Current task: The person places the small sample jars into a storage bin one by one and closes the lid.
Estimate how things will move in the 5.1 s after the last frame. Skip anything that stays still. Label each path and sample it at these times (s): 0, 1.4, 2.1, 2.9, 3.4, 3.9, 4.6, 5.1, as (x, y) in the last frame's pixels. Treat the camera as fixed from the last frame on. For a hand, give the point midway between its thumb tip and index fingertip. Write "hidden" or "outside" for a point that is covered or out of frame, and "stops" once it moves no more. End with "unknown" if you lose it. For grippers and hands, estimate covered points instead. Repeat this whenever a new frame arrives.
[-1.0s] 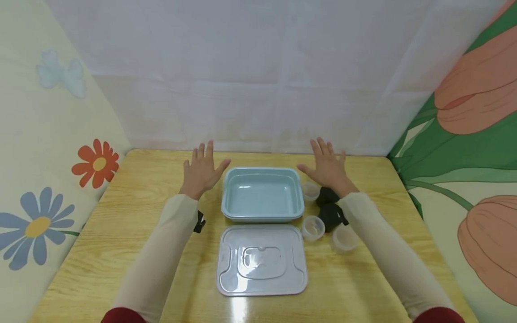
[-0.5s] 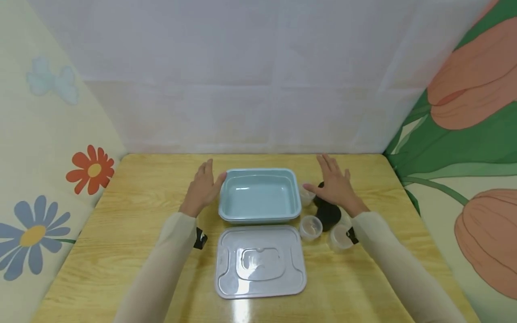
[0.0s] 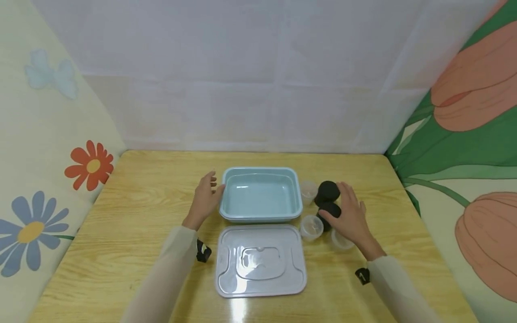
small clear plastic jar: (342, 240) (343, 237) (342, 237) (344, 233) (340, 223) (326, 210) (291, 193) (272, 186)
left hand: (211, 178) (214, 185) stops
right hand: (320, 197) (336, 235) (335, 235) (336, 230) (332, 222) (318, 208) (281, 192) (261, 183)

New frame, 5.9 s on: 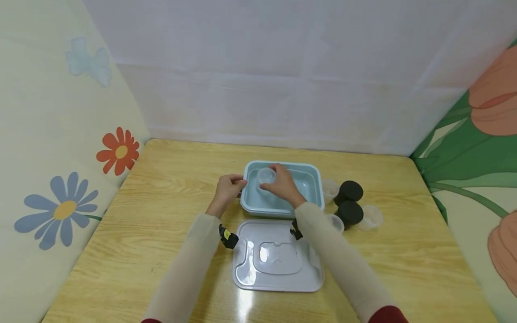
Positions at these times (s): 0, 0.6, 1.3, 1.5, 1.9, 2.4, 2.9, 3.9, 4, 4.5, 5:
right hand: (256, 176) (252, 177) (253, 179) (258, 178) (266, 178) (282, 180) (296, 190) (326, 211) (327, 213) (328, 224) (326, 224)

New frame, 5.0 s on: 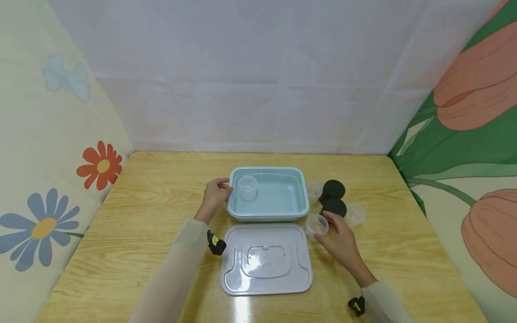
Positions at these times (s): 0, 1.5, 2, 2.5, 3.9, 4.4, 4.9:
small clear plastic jar: (317, 227) (319, 227) (319, 226) (320, 222) (305, 196) (292, 193) (279, 195)
right hand: (312, 223) (309, 224) (309, 222) (310, 220) (296, 195) (282, 191) (267, 193)

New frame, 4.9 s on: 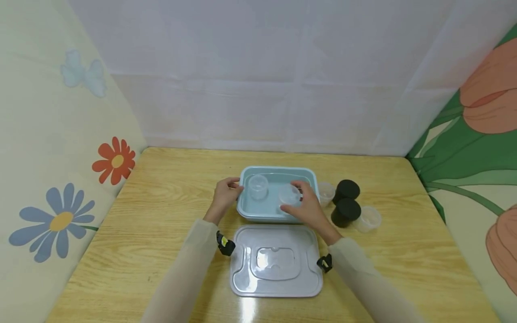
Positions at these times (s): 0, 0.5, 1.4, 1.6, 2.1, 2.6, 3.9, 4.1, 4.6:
small clear plastic jar: (289, 196) (275, 197) (263, 200) (261, 200) (259, 201) stops
right hand: (278, 194) (264, 197) (251, 200) (248, 200) (249, 201) (248, 201) (270, 194) (276, 193) (296, 194)

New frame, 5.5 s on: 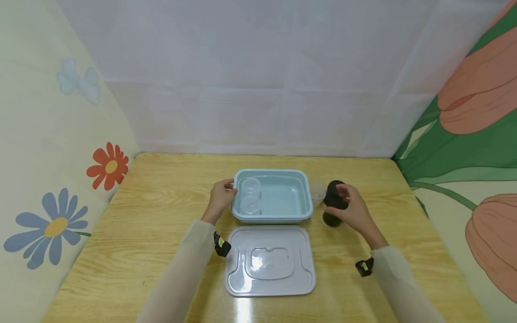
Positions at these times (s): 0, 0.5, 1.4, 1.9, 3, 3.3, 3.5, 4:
small black jar: (334, 212) (334, 212) (332, 213) (326, 215) (327, 210) (328, 209) (329, 206) (326, 201)
right hand: (323, 197) (330, 203) (328, 208) (319, 211) (318, 206) (319, 203) (319, 200) (317, 195)

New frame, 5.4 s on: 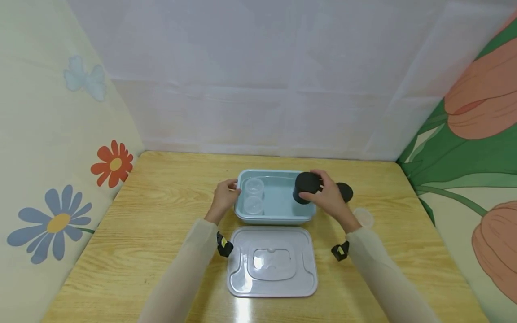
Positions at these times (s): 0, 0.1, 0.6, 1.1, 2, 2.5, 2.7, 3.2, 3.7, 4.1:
small black jar: (306, 188) (303, 187) (293, 190) (282, 190) (278, 190) stops
right hand: (297, 182) (293, 182) (283, 185) (273, 185) unknown

